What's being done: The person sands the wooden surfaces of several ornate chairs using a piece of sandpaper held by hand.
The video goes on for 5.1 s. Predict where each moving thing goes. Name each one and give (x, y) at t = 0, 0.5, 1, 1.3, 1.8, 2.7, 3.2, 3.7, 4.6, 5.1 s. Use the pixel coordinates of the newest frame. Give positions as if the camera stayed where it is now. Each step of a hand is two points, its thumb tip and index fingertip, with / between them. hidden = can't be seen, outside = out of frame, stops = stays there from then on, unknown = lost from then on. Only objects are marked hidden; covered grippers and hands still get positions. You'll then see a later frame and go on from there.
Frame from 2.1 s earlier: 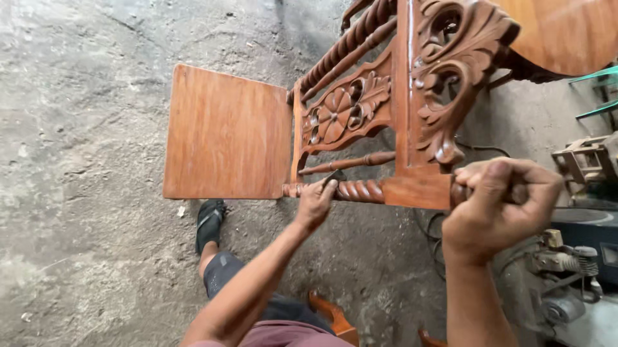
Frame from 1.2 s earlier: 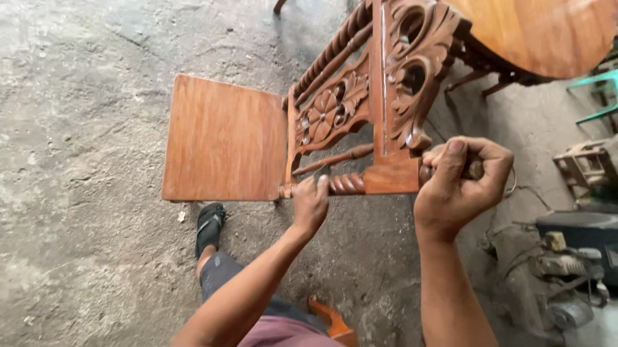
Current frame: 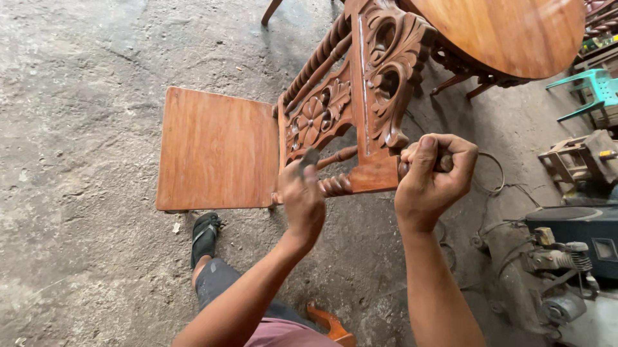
carved wooden chair: (263, 154) (262, 150) (268, 151) (256, 156) (238, 144) (238, 144) (258, 121) (263, 129) (256, 141) (244, 143)
gray piece of sandpaper: (308, 160) (385, 153) (233, 215) (237, 200) (176, 241) (106, 123) (285, 137) (324, 172) (342, 113) (274, 154)
left hand: (316, 175)/(317, 167) (374, 181)/(377, 153) (229, 211)/(226, 218) (230, 197)/(232, 202) (164, 231)/(174, 229) (95, 84)/(99, 86) (349, 21)/(381, 5) (400, 45)/(425, 39) (384, 67)/(440, 66) (387, 75)/(431, 67)
right hand: (429, 136)/(432, 144) (437, 133)/(440, 138) (453, 134)/(458, 135) (468, 158)/(469, 157) (156, 235)/(191, 227) (116, 130)/(126, 128) (285, 135)/(285, 138) (324, 166)/(318, 164) (332, 105)/(343, 113) (279, 153)/(281, 151)

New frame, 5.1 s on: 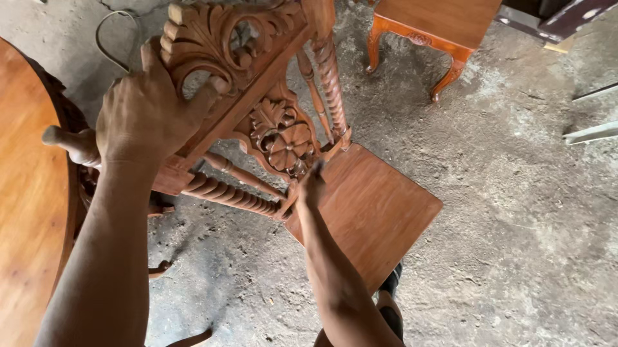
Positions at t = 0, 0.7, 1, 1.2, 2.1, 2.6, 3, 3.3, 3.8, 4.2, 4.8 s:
carved wooden chair: (338, 193) (328, 189) (327, 194) (328, 190) (319, 199) (339, 208) (339, 208) (339, 208) (329, 207) (337, 198) (327, 195)
gray piece of sandpaper: (317, 168) (307, 156) (273, 165) (289, 168) (356, 235) (441, 272) (432, 318) (434, 290) (436, 244) (438, 243) (415, 223)
left hand: (212, 86)/(150, 53) (214, 87)/(137, 40) (218, 88)/(142, 39) (216, 91)/(143, 51) (215, 112)/(140, 60) (329, 250)/(313, 232) outside outside (379, 284)/(367, 266) (376, 270)/(367, 251) (365, 263)/(334, 253)
right hand: (313, 164)/(307, 168) (301, 149)/(300, 149) (267, 175)/(274, 157) (279, 172)/(282, 158) (360, 233)/(359, 236) (446, 271)/(448, 284) (435, 321)/(434, 319) outside/(423, 345) (440, 248)/(436, 249) (441, 244)/(440, 239) (402, 230)/(407, 220)

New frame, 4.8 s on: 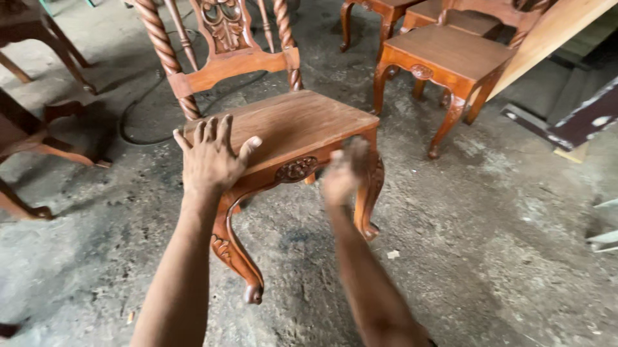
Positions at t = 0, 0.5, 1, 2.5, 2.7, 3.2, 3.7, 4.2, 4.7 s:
carved wooden chair: (266, 116) (266, 113) (272, 113) (282, 107) (281, 114) (285, 121) (278, 114) (274, 120) (278, 119)
gray piece of sandpaper: (355, 149) (285, 157) (224, 179) (250, 244) (319, 255) (369, 235) (385, 232) (364, 143) (368, 153)
left hand: (254, 141)/(222, 115) (246, 124)/(220, 107) (234, 110)/(217, 98) (252, 120)/(222, 96) (247, 118)/(215, 98) (248, 128)/(216, 116) (252, 128)/(220, 121) (243, 131)/(213, 126) (245, 131)/(211, 128)
right hand: (333, 154)/(345, 141) (264, 173)/(264, 156) (205, 207)/(203, 188) (249, 248)/(246, 259) (322, 248)/(328, 254) (367, 240)/(370, 229) (380, 227)/(377, 230) (357, 163)/(361, 150) (360, 166)/(361, 149)

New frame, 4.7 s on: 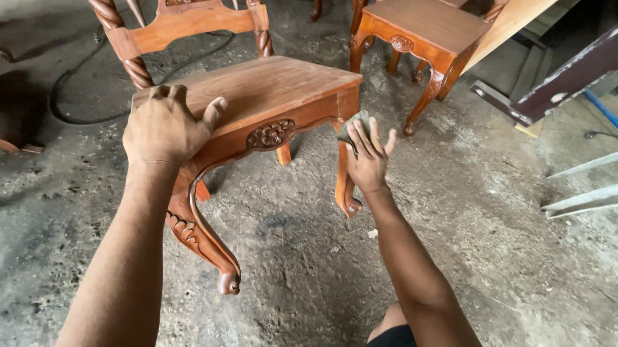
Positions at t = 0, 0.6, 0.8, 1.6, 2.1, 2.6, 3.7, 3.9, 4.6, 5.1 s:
carved wooden chair: (251, 87) (243, 86) (244, 86) (239, 89) (244, 87) (248, 83) (253, 91) (247, 95) (221, 112) (229, 134)
gray piece of sandpaper: (355, 125) (380, 118) (346, 118) (336, 122) (373, 138) (344, 182) (354, 235) (349, 209) (237, 165) (333, 216)
right hand: (346, 139)/(347, 120) (375, 119)/(377, 126) (348, 122)/(352, 118) (335, 119)/(340, 119) (379, 134)/(385, 121) (341, 177)/(344, 167) (353, 230)/(356, 219) (350, 203)/(350, 199) (243, 171)/(239, 154) (321, 209)/(320, 205)

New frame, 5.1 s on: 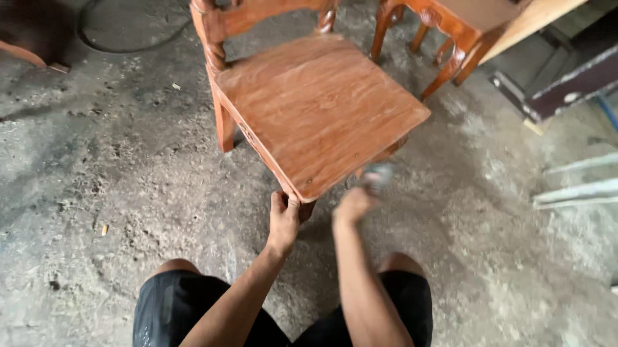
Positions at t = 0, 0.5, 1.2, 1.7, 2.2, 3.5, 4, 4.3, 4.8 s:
carved wooden chair: (299, 85) (266, 67) (253, 43) (217, 26) (225, 23) (326, 59) (326, 59) (326, 59) (346, 61)
gray piece of sandpaper: (377, 177) (310, 209) (198, 98) (189, 106) (208, 124) (323, 195) (321, 209) (326, 202) (418, 123)
left hand: (294, 190)/(294, 188) (277, 249)/(265, 195) (207, 105)/(205, 98) (192, 107)/(188, 103) (190, 123)/(196, 118) (302, 194)/(314, 202) (301, 201)/(311, 206) (312, 201)/(309, 200) (356, 186)/(358, 149)
right hand: (367, 170)/(365, 166) (316, 207)/(310, 199) (220, 83)/(222, 57) (215, 76)/(210, 49) (212, 70)/(207, 42) (344, 209)/(340, 192) (338, 209)/(341, 209) (346, 201)/(350, 196) (427, 130)/(419, 134)

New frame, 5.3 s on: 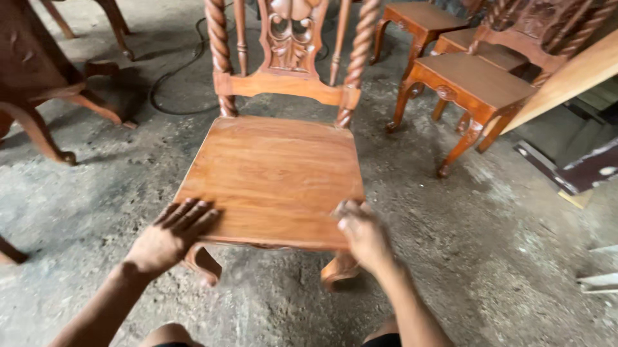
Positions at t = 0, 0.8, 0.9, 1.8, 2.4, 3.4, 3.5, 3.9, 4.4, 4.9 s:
carved wooden chair: (280, 154) (266, 157) (265, 150) (269, 147) (274, 149) (275, 145) (278, 148) (259, 157) (276, 164) (280, 158)
gray piece of sandpaper: (342, 211) (331, 198) (315, 188) (347, 128) (327, 112) (244, 98) (231, 95) (395, 83) (378, 98) (389, 114)
left hand: (198, 233)/(221, 206) (223, 175)/(205, 155) (249, 171)/(233, 148) (261, 173)/(243, 151) (260, 176)/(240, 155) (248, 176)/(237, 160) (248, 178)/(239, 159) (244, 184)/(230, 170) (262, 253)/(219, 246) (216, 222)/(196, 220)
right hand: (346, 220)/(340, 211) (323, 200)/(321, 187) (314, 188)/(312, 176) (354, 139)/(348, 129) (334, 118)/(328, 101) (240, 93)/(242, 110) (224, 87)/(224, 100) (383, 86)/(378, 83) (355, 98)/(367, 89) (364, 110)/(380, 106)

